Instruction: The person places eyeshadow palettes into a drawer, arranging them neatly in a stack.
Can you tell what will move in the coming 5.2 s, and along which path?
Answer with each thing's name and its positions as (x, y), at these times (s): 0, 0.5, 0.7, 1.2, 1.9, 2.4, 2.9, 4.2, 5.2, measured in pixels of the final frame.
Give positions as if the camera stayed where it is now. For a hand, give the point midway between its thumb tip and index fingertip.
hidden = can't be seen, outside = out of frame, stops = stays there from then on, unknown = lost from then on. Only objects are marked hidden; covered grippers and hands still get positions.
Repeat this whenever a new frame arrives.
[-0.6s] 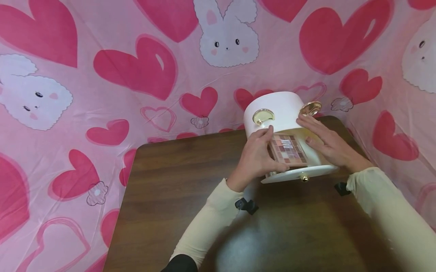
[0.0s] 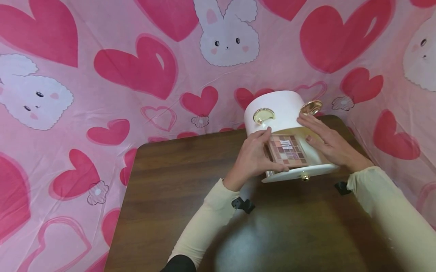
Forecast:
white drawer with gold knob: (300, 169) (300, 169) (300, 169) (300, 169) (300, 169) (300, 169) (300, 169) (285, 135) (288, 140)
left hand: (281, 148) (281, 147) (281, 145) (286, 149) (319, 185) (319, 194) (316, 189) (301, 149) (271, 159)

